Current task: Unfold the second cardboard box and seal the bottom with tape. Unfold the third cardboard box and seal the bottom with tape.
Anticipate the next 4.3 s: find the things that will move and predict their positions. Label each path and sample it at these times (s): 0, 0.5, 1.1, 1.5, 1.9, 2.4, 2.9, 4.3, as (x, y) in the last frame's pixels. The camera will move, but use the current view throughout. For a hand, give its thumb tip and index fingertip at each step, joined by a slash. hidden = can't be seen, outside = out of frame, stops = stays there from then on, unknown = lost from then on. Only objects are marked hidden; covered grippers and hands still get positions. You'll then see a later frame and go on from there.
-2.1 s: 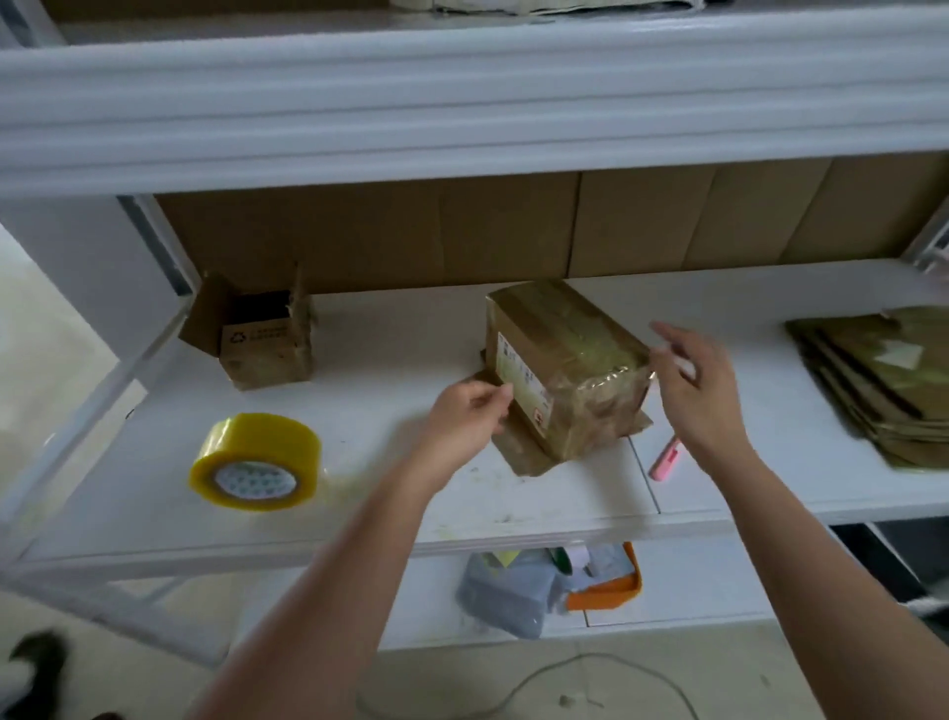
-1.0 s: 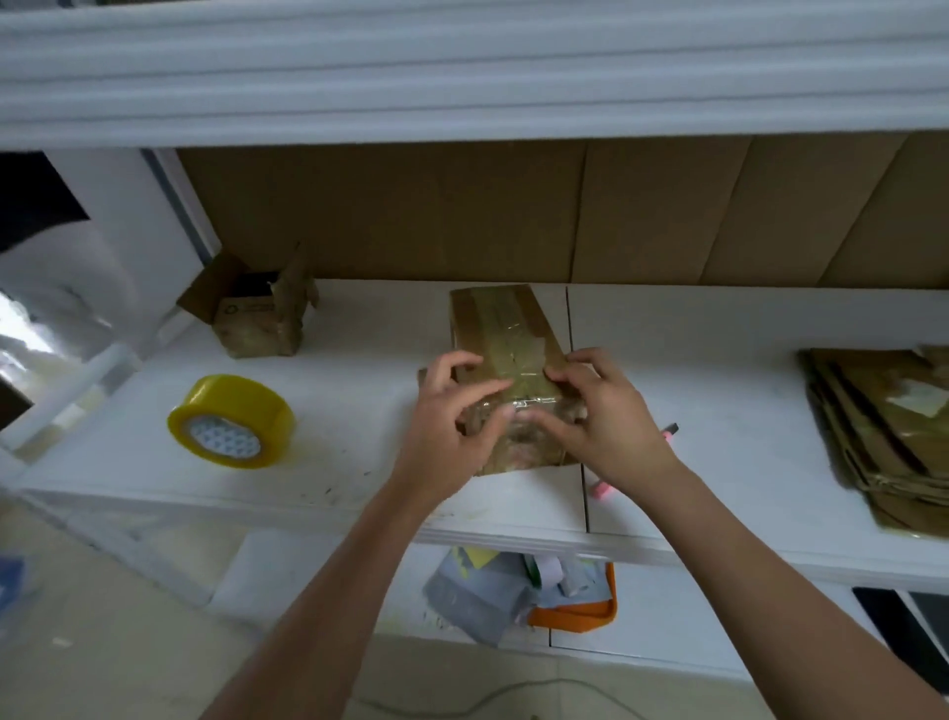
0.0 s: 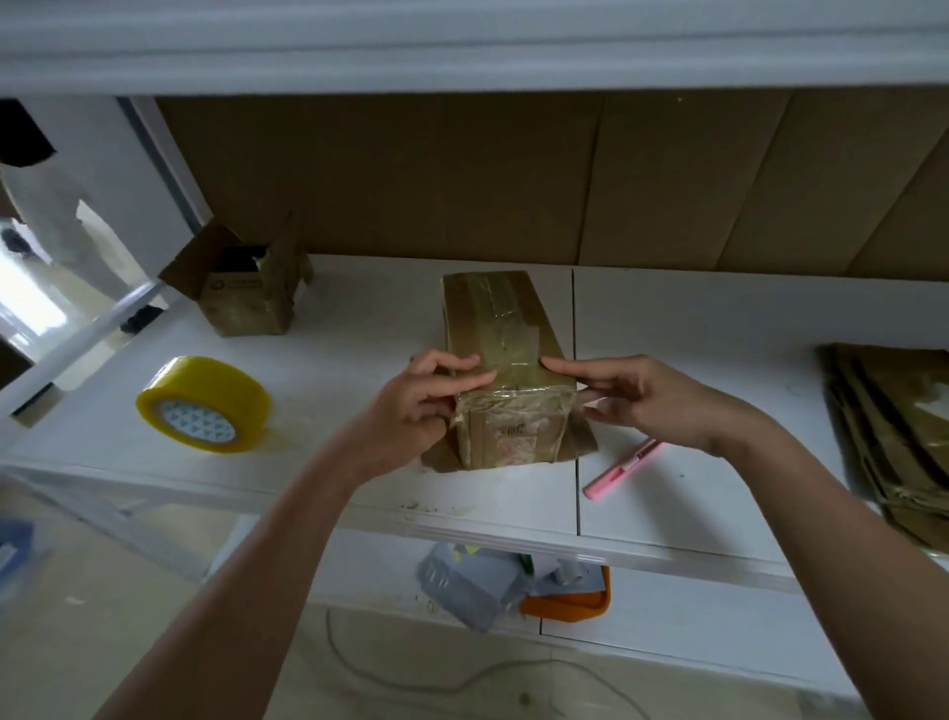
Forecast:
tall cardboard box with printed logo: (504, 370) (500, 373) (499, 370) (498, 368) (491, 323) (462, 397) (470, 375) (398, 290)
left hand: (445, 421)/(493, 369) (482, 407)/(492, 361) (488, 400)/(489, 363) (463, 347)/(477, 353) (449, 345)/(465, 330) (414, 327)/(446, 354) (390, 347)/(420, 354) (281, 295)/(267, 286)
right hand: (590, 412)/(541, 368) (552, 405)/(544, 365) (551, 396)/(548, 361) (569, 360)/(544, 354) (537, 333)/(531, 339) (542, 316)/(505, 337) (525, 348)/(512, 332) (340, 295)/(361, 255)

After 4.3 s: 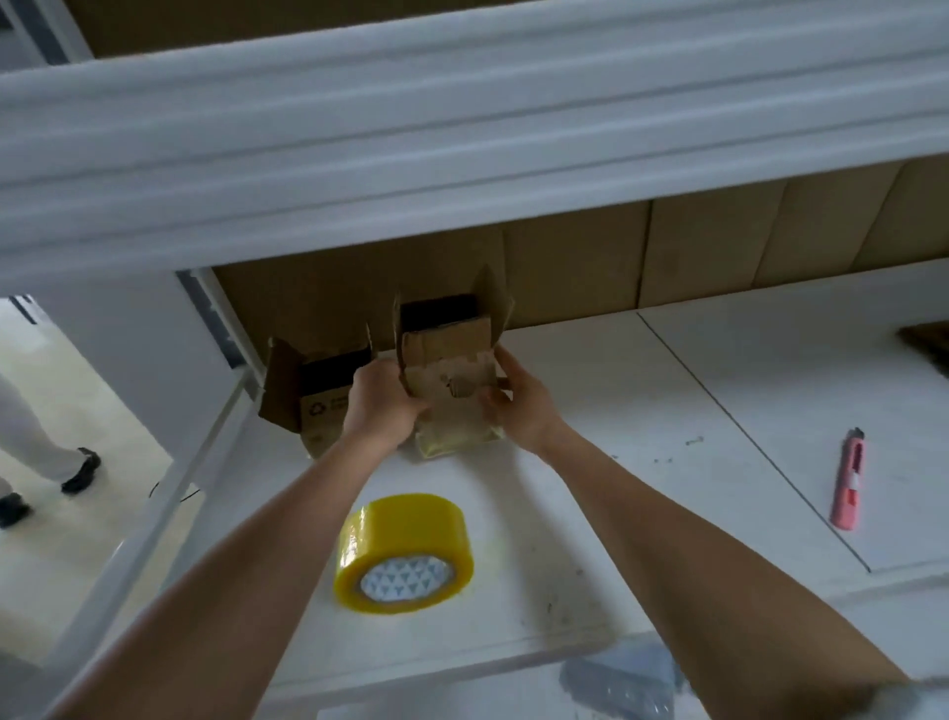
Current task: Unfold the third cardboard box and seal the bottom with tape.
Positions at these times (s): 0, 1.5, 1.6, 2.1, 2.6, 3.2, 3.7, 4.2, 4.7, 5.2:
tall cardboard box with printed logo: (449, 371) hidden hidden hidden (373, 375) stops
cardboard box with torn white sticker: (931, 341) (931, 341) (931, 341) (907, 383) (856, 357) (696, 345) (641, 341) (617, 377) (566, 385) (576, 413)
left hand: (423, 400)/(416, 393) outside outside outside outside outside (819, 325)/(831, 319) (757, 287)/(689, 296) (626, 278)/(599, 284) (645, 343)/(590, 342)
right hand: (488, 385)/(494, 339) outside outside outside outside outside outside (895, 317)/(922, 298) (828, 297)/(844, 277) (775, 333)/(755, 331)

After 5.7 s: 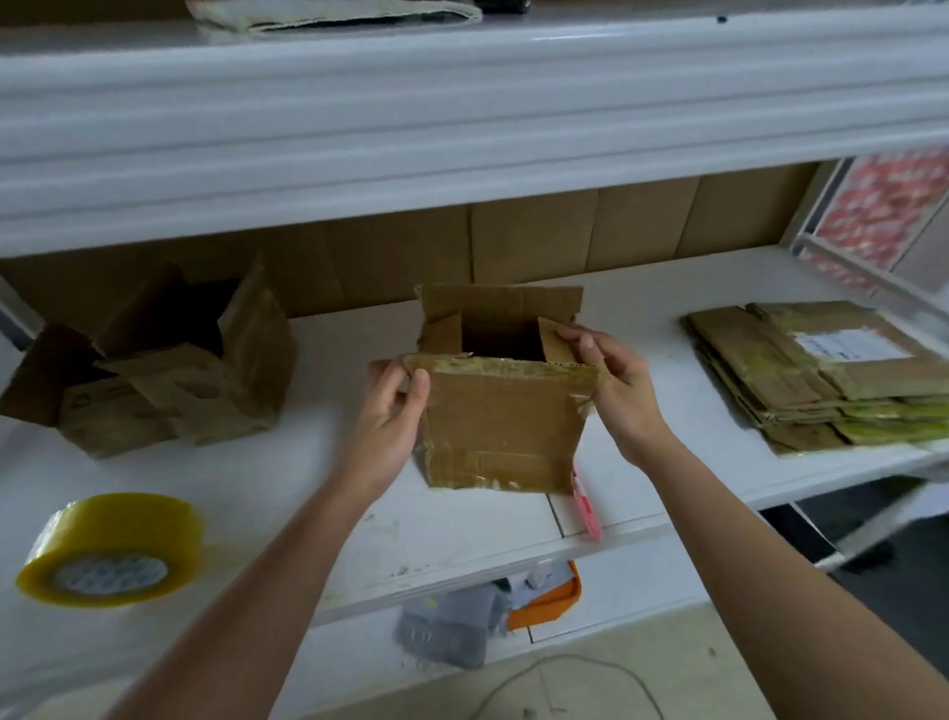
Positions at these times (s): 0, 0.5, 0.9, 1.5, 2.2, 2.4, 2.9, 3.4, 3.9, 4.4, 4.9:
cardboard box with torn white sticker: (500, 393) (516, 400) (479, 413) (480, 435) (480, 442) (495, 470) (484, 444) (529, 434) (505, 441) (505, 443) (516, 442)
left hand: (426, 374)/(445, 371) (435, 394)/(442, 411) (392, 387)/(395, 426) (416, 398)/(398, 351) (405, 407)/(405, 380) (419, 429)/(422, 409) (425, 414)/(421, 386) (481, 409)/(478, 380) (448, 433)/(437, 401) (455, 430)/(444, 393) (211, 439)/(219, 427)
right hand: (585, 336)/(555, 334) (619, 356)/(580, 340) (557, 375)/(543, 369) (548, 378)/(538, 334) (563, 374)/(549, 342) (569, 386)/(553, 356) (563, 394)/(553, 359) (610, 383)/(594, 353) (584, 392)/(565, 370) (572, 389)/(569, 364) (406, 419)/(391, 408)

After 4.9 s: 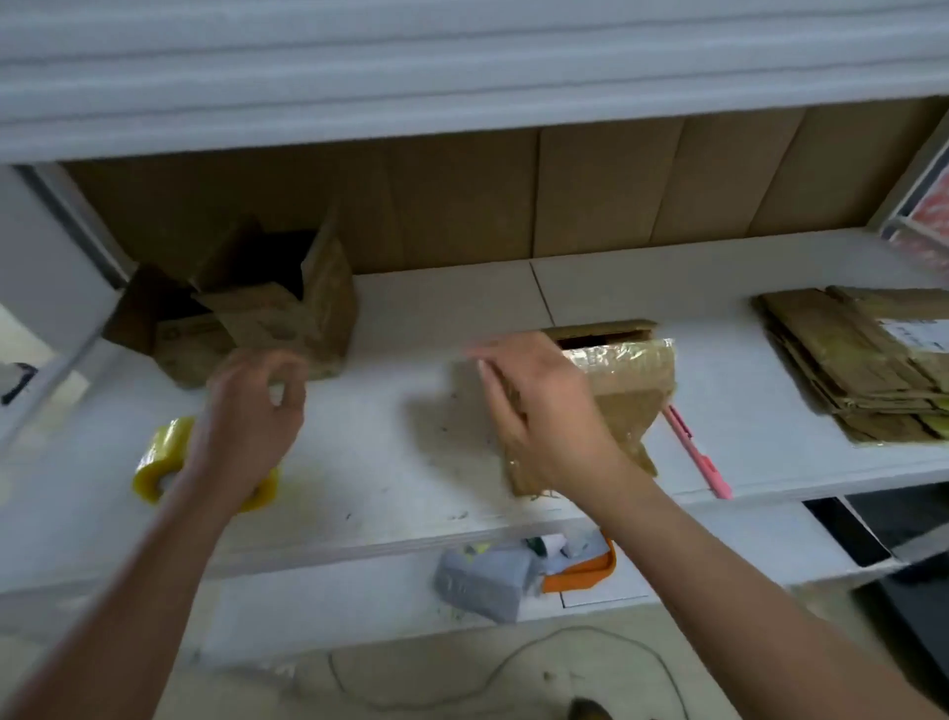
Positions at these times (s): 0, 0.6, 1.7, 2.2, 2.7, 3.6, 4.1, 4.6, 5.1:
yellow packing tape roll: (200, 465) (187, 484) (192, 484) (276, 418) (449, 307) (524, 319) (539, 316) (569, 318) (559, 320)
left hand: (296, 374)/(302, 364) (179, 463)/(170, 452) (182, 459)/(178, 448) (245, 381)/(246, 370) (454, 241)/(452, 237) (528, 359)/(503, 307) (546, 366)/(511, 303) (563, 348)/(543, 295) (553, 354)/(536, 302)
right hand: (488, 365)/(471, 354) (281, 466)/(268, 449) (322, 461)/(302, 468) (387, 371)/(368, 371) (592, 281)/(572, 280) (638, 320)/(634, 326) (652, 324)/(659, 288) (679, 342)/(686, 334) (663, 355)/(669, 349)

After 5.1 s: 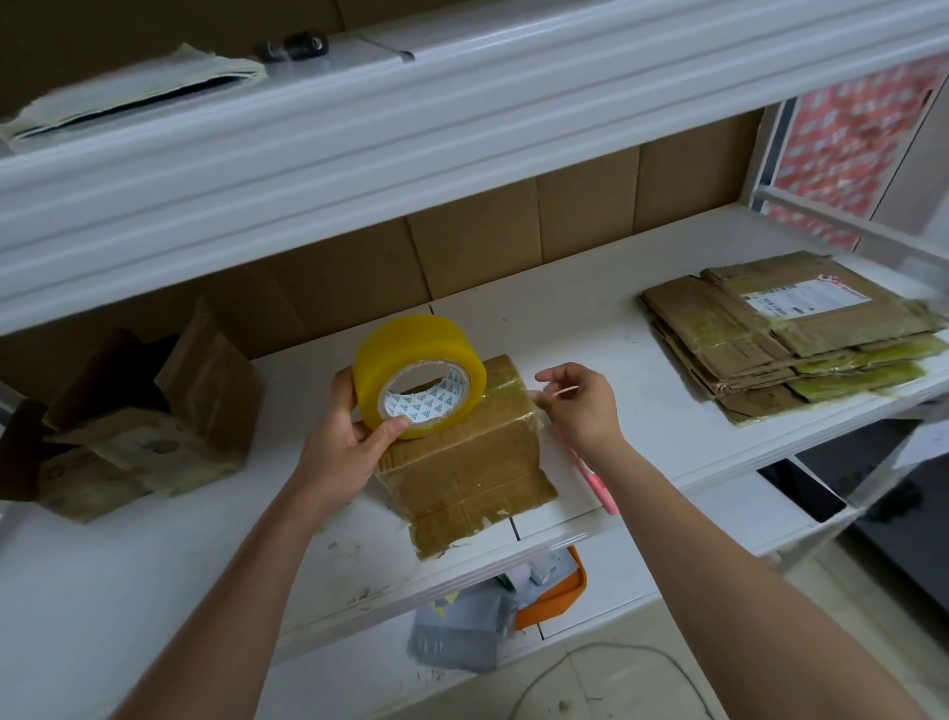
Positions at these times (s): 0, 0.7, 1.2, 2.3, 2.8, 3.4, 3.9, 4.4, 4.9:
cardboard box with torn white sticker: (463, 457) (461, 456) (453, 461) (450, 454) (446, 443) (435, 444) (435, 413) (439, 391) (439, 388)
yellow packing tape roll: (420, 376) (415, 377) (404, 387) (329, 431) (290, 479) (319, 517) (358, 508) (380, 514) (385, 514)
left hand: (407, 416)/(381, 370) (407, 412)/(375, 369) (391, 427)/(366, 379) (313, 463)/(296, 385) (283, 512)/(270, 429) (279, 498)/(294, 508) (366, 442)/(375, 449) (393, 426)/(395, 440) (387, 435)/(401, 439)
right hand: (533, 384)/(538, 377) (525, 372)/(507, 376) (480, 407)/(493, 373) (388, 504)/(433, 381) (366, 507)/(400, 397) (381, 495)/(397, 399) (413, 471)/(406, 392) (435, 435)/(424, 368) (392, 417)/(416, 371)

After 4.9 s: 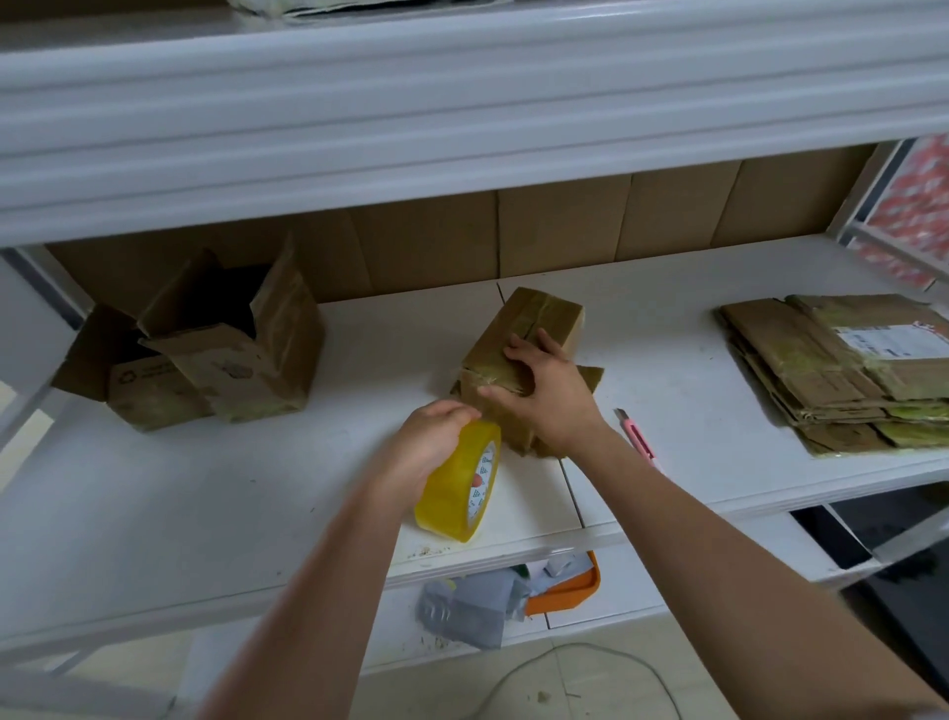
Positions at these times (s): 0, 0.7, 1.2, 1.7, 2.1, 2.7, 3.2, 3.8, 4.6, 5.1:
cardboard box with torn white sticker: (523, 364) (529, 369) (529, 369) (531, 361) (501, 360) (497, 357) (496, 351) (493, 356) (491, 354) (489, 364)
yellow packing tape roll: (458, 478) (460, 474) (461, 476) (459, 480) (444, 503) (440, 479) (447, 493) (425, 499) (405, 499) (416, 507)
pink utility knife: (641, 444) (641, 444) (643, 488) (560, 393) (552, 385) (550, 372) (533, 402) (557, 374) (531, 378) (623, 370)
left hand: (472, 401)/(483, 408) (467, 389)/(466, 405) (464, 396)/(466, 407) (472, 406)/(466, 411) (474, 425)/(467, 429) (459, 406)/(456, 410) (453, 412)/(457, 419) (455, 421)/(453, 429) (419, 421)/(420, 430) (432, 422)/(432, 432)
right hand: (479, 384)/(502, 343) (679, 448)/(637, 414) (654, 477)/(650, 462) (509, 375)/(501, 373) (507, 367)/(503, 385) (515, 362)/(508, 383) (491, 394)/(498, 421) (516, 370)/(509, 398) (503, 375)/(504, 405) (587, 351)/(578, 353)

